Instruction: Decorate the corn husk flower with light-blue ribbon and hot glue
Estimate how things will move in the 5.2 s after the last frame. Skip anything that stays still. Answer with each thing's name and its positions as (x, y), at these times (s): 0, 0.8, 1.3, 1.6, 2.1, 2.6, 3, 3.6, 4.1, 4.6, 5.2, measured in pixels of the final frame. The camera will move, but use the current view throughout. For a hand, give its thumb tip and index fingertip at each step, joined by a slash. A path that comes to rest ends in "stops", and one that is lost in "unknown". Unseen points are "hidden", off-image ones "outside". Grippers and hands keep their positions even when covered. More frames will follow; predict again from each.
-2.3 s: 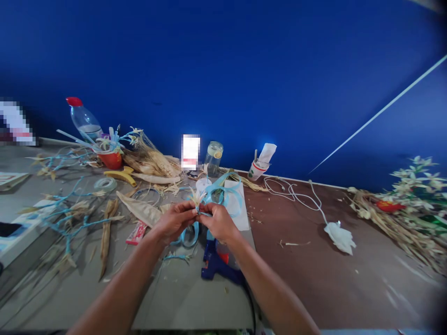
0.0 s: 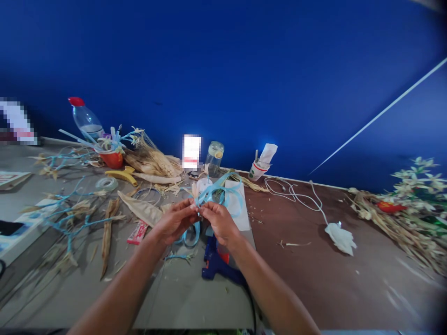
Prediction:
right hand: (199, 210)/(202, 215) (195, 216)/(197, 220) (198, 215)/(198, 219) (198, 213)/(199, 217) (196, 214)/(197, 218) (196, 210)/(200, 217) (197, 208)/(202, 214) (210, 203)/(209, 194) (205, 205)/(201, 206) (201, 213)/(198, 210) (201, 213)/(197, 216)

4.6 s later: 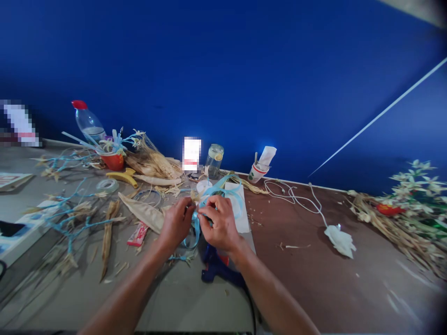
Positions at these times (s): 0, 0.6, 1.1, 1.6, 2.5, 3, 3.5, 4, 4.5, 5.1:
corn husk flower: (196, 205) (198, 205) (200, 204) (201, 205) (207, 214) (211, 218) (215, 222) (184, 193) (185, 190) (189, 192)
light-blue ribbon: (210, 195) (212, 195) (209, 200) (210, 197) (211, 195) (210, 196) (210, 196) (204, 209) (205, 208) (200, 211)
left hand: (192, 206)/(193, 208) (191, 207)/(194, 208) (191, 207)/(195, 209) (193, 209)/(196, 211) (198, 215)/(205, 215) (204, 218)/(207, 219) (208, 222)/(209, 225) (184, 200)/(182, 201) (184, 198)/(182, 199) (187, 200)/(185, 201)
right hand: (201, 215)/(198, 212) (201, 215)/(197, 218) (214, 209)/(207, 201) (212, 206)/(206, 206) (209, 203)/(212, 207) (211, 208)/(212, 206) (211, 207)/(212, 211) (228, 190)/(226, 187) (229, 197)/(227, 197) (208, 197)/(212, 200)

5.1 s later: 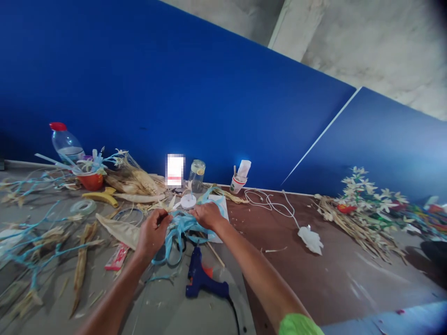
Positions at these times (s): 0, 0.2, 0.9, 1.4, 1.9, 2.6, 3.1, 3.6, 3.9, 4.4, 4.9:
corn husk flower: (172, 207) (174, 207) (171, 206) (192, 222) (194, 225) (187, 220) (175, 213) (174, 212) (174, 212) (171, 209) (176, 210)
light-blue ribbon: (184, 225) (194, 225) (187, 226) (207, 226) (206, 224) (199, 224) (196, 222) (196, 222) (196, 222) (196, 222) (192, 225)
dark blue hot glue gun: (200, 279) (200, 279) (200, 279) (200, 279) (200, 279) (200, 279) (200, 279) (197, 275) (214, 247) (206, 279) (194, 276)
left hand: (171, 216)/(169, 217) (171, 216)/(169, 218) (171, 215)/(167, 216) (190, 232)/(185, 235) (190, 233)/(185, 237) (188, 227)/(182, 230) (178, 218)/(174, 222) (178, 218)/(172, 220) (178, 217)/(173, 221) (177, 215)/(171, 219) (179, 218)/(174, 220)
right hand: (192, 211)/(196, 213) (211, 214)/(214, 217) (201, 212)/(196, 211) (191, 205)/(193, 211) (182, 207)/(186, 217) (203, 200)/(202, 201) (202, 272)/(203, 259) (210, 289)/(204, 276) (218, 268)/(210, 255) (218, 291)/(209, 279) (198, 243)/(194, 237)

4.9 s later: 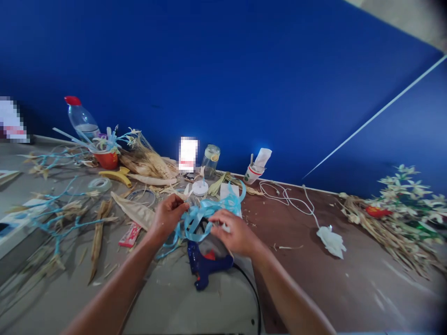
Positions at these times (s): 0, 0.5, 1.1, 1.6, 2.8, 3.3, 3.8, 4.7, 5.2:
light-blue ribbon: (204, 214) (207, 217) (208, 218) (206, 217) (212, 210) (216, 207) (215, 207) (217, 205) (220, 206)
left hand: (190, 204)/(185, 206) (193, 207)/(187, 210) (191, 209)/(185, 217) (193, 207)/(185, 208) (195, 207)/(187, 206) (195, 207)/(190, 208) (196, 209)/(186, 217) (197, 206)/(187, 208) (197, 210)/(196, 206)
right hand: (209, 232)/(205, 225) (194, 213)/(194, 216) (194, 219)/(193, 217) (194, 212)/(195, 218) (194, 218)/(192, 220) (193, 218)/(192, 219) (194, 219)/(193, 221) (189, 219)/(188, 222) (197, 216)/(194, 219)

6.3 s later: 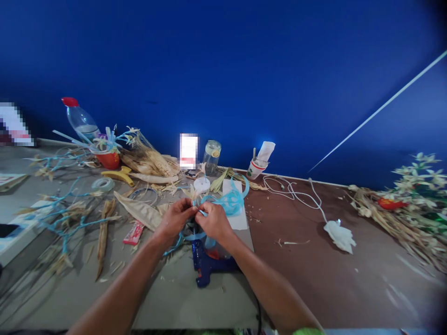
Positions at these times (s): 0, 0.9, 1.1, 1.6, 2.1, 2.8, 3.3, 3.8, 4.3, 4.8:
corn husk flower: (194, 199) (193, 201) (192, 200) (195, 200) (192, 201) (189, 202) (190, 202) (189, 202) (187, 199) (185, 199)
light-blue ribbon: (219, 202) (220, 202) (219, 202) (219, 202) (219, 201) (219, 201) (219, 202) (218, 201) (214, 205) (209, 212)
left hand: (199, 208)/(195, 209) (195, 206)/(196, 207) (195, 206)/(195, 207) (197, 207)/(195, 207) (200, 208)/(198, 210) (193, 210)/(195, 211) (199, 213)/(198, 209) (198, 210)/(196, 208) (193, 205)/(191, 207) (191, 204)/(189, 208)
right hand: (197, 213)/(195, 216) (197, 216)/(196, 221) (197, 216)/(197, 221) (197, 216)/(197, 220) (195, 217)/(195, 218) (193, 217)/(196, 217) (198, 219)/(197, 219) (197, 218)/(198, 220) (196, 219)/(200, 221) (215, 249)/(212, 237)

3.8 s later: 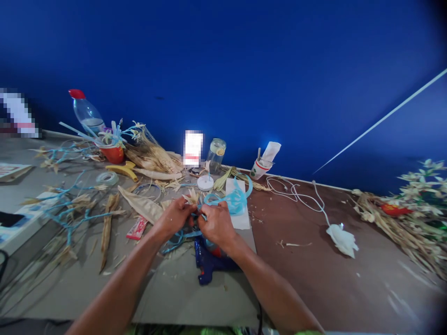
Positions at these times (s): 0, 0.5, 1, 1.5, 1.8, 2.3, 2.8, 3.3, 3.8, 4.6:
light-blue ribbon: (223, 199) (219, 204) (213, 210) (217, 208) (217, 207) (213, 213) (206, 220) stops
dark blue hot glue gun: (208, 262) (208, 262) (208, 262) (207, 261) (223, 248) (263, 253) (235, 207) (228, 210) (228, 211) (241, 207)
left hand: (202, 207)/(201, 205) (198, 203)/(195, 204) (195, 201)/(193, 206) (199, 202)/(196, 207) (198, 202)/(195, 208) (197, 199)/(193, 201) (195, 199)/(193, 202) (197, 200)/(192, 204) (197, 200)/(194, 203) (200, 201)/(198, 203)
right hand: (201, 215)/(201, 217) (200, 216)/(203, 218) (219, 247)/(216, 235) (221, 271)/(213, 254) (231, 266)/(221, 247) (284, 275)/(258, 250) (240, 216)/(229, 220) (229, 217)/(225, 230) (229, 219)/(223, 230) (229, 215)/(229, 213)

